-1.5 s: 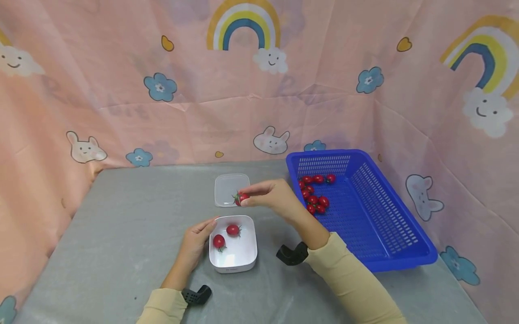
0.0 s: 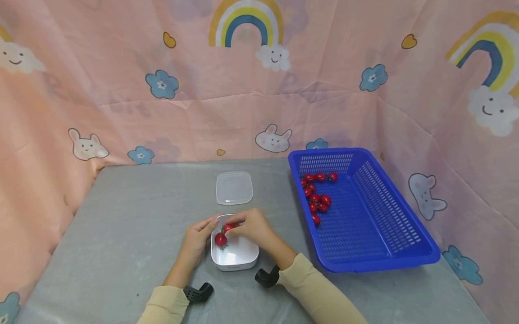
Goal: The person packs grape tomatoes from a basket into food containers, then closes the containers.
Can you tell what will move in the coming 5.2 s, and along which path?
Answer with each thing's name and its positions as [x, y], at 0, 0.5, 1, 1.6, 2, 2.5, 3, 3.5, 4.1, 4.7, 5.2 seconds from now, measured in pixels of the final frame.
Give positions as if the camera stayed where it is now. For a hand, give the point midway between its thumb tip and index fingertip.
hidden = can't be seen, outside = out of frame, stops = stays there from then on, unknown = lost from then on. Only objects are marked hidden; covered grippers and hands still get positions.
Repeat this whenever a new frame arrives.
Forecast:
red grape tomato: [230, 229] [229, 228] [228, 229] [232, 241] stops
right hand: [233, 228] [233, 228] [233, 229] [233, 227] [236, 212] [264, 169] [304, 168] [325, 180] [333, 188] [332, 194] [329, 196]

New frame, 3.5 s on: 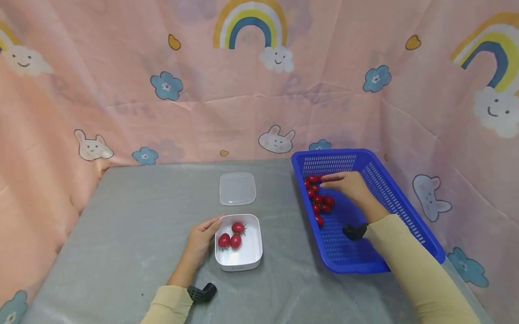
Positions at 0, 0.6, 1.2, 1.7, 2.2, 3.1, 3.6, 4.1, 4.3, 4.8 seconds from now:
red grape tomato: [328, 201] [328, 201] [329, 201] [329, 200] [330, 190] [302, 180] [282, 189] [272, 197] [269, 197] [256, 213]
right hand: [328, 181] [337, 189] [335, 195] [333, 197] [335, 187] [308, 177] [290, 186] [280, 192] [277, 194] [263, 210]

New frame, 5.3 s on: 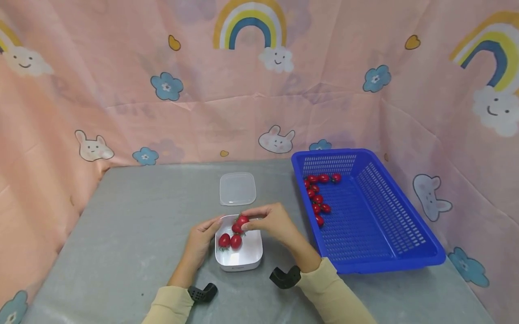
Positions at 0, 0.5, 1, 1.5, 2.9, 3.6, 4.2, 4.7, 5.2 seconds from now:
red grape tomato: [242, 221] [234, 226] [233, 228] [232, 230] [234, 235] stops
right hand: [249, 219] [240, 224] [238, 228] [238, 229] [306, 167] [340, 162] [345, 167] [346, 172] [342, 175]

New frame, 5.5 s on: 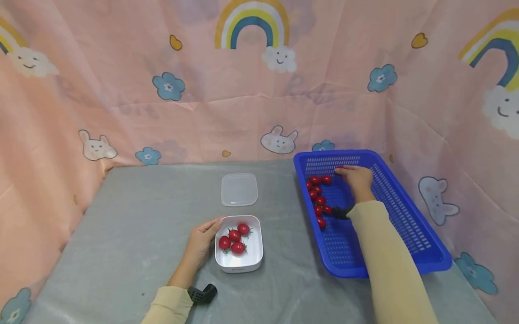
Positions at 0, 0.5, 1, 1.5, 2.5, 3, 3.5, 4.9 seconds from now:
red grape tomato: [340, 169] [319, 158] [292, 161] [267, 176] [238, 205] [231, 229] [230, 235] [231, 237]
right hand: [346, 168] [327, 155] [299, 159] [274, 174] [245, 203] [237, 226] [235, 234] [235, 234]

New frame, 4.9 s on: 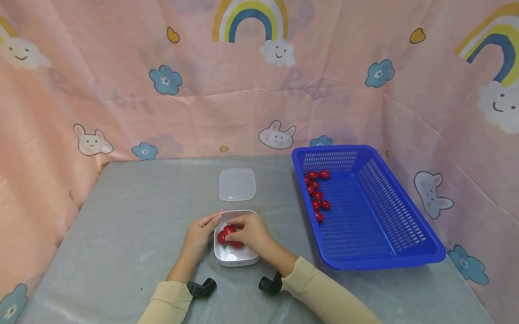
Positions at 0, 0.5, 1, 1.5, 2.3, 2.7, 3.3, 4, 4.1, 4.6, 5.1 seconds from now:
red grape tomato: [230, 232] [236, 253] stops
red grape tomato: [325, 175] [325, 175] [325, 175] [325, 175] [325, 175] [324, 174] [327, 175] [327, 177] [326, 177] [324, 168] [310, 162]
right hand: [234, 229] [249, 195] [293, 162] [316, 153] [329, 166] [331, 168] [330, 174] [330, 177] [330, 177] [329, 165] [317, 160]

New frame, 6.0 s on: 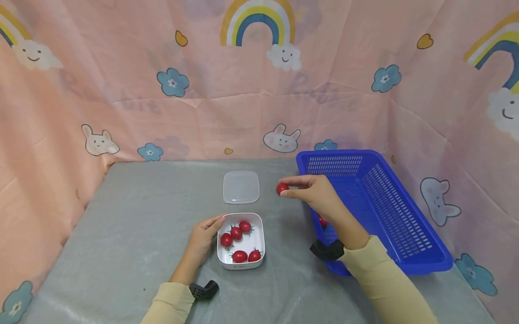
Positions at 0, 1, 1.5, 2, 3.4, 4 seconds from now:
red grape tomato: [282, 189] [255, 209] [243, 226] [240, 235] [238, 245] [238, 245]
right hand: [289, 186] [261, 206] [248, 223] [244, 234] [244, 225] [285, 172]

